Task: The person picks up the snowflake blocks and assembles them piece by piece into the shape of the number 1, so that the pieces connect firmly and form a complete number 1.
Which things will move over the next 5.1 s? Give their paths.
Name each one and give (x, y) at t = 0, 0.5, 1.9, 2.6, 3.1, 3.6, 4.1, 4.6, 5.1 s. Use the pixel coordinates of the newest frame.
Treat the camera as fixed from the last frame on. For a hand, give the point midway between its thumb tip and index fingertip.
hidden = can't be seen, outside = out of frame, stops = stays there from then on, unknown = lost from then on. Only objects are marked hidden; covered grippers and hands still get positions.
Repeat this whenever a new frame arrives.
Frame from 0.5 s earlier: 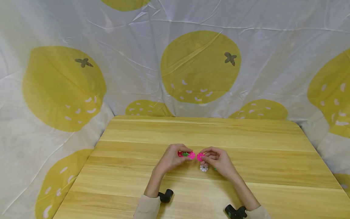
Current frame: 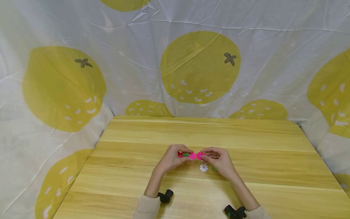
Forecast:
pink snowflake block: (200, 156) (199, 156) (197, 158) (198, 157) (198, 156) (194, 155) stops
right hand: (198, 156) (197, 156) (195, 157) (197, 155) (198, 154) (205, 152) (211, 159) (213, 166) (212, 168)

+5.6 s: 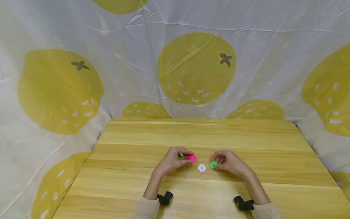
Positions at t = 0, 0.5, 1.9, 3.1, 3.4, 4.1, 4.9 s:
green snowflake block: (213, 165) (207, 158) (199, 157) stops
right hand: (209, 167) (203, 159) (197, 155) stops

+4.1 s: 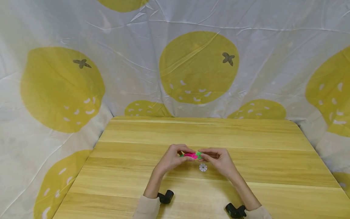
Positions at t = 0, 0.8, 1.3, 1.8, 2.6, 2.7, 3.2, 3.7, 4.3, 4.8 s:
pink snowflake block: (194, 156) (192, 155) (191, 154) (190, 154) (186, 153) stops
green snowflake block: (199, 156) (199, 155) (198, 155) (197, 155) (192, 154) stops
right hand: (197, 154) (197, 153) (197, 152) (197, 153) (201, 158) (201, 159) (201, 165) (200, 168) (201, 169) (200, 163)

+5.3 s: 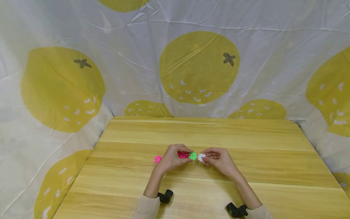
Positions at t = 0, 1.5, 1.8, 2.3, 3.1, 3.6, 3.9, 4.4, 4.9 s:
pink and green snowflake block chain: (180, 155) (180, 155) (180, 154) (181, 155) (181, 155) (178, 154) (173, 152) stops
pink snowflake block: (186, 155) (187, 155) (187, 154) (188, 155) (189, 154) (186, 154) (179, 152) stops
green snowflake block: (193, 156) (194, 157) (194, 156) (194, 157) (195, 156) (192, 156) (185, 153) stops
white snowflake block: (201, 158) (199, 157) (199, 156) (199, 157) (200, 155) (198, 155) (191, 152) stops
left hand: (190, 158) (191, 158) (191, 157) (191, 158) (192, 157) (189, 157) (183, 154) (180, 152) (180, 153)
right hand: (199, 157) (197, 156) (197, 156) (197, 156) (197, 155) (195, 156) (194, 155) (185, 157) (183, 161)

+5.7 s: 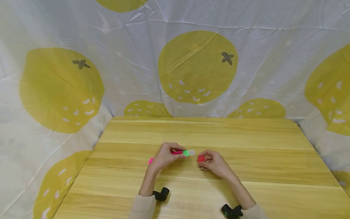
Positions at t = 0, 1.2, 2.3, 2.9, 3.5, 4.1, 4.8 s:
red snowflake block: (201, 159) (203, 153) stops
right hand: (195, 161) (199, 153) (197, 152) stops

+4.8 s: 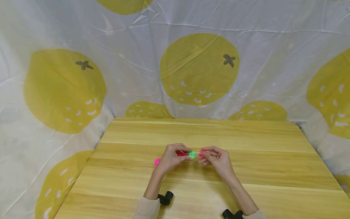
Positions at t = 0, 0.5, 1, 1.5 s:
pink and green snowflake block chain: (179, 155) (185, 170) (191, 168) (195, 167)
pink snowflake block: (186, 154) (194, 162) (194, 154) (196, 153)
green snowflake block: (192, 155) (198, 157) (196, 148) (196, 148)
white snowflake block: (198, 153) (203, 153) (198, 143) (196, 142)
red snowflake block: (202, 154) (207, 150) (200, 138) (198, 137)
left hand: (190, 156) (192, 158) (191, 149) (191, 147)

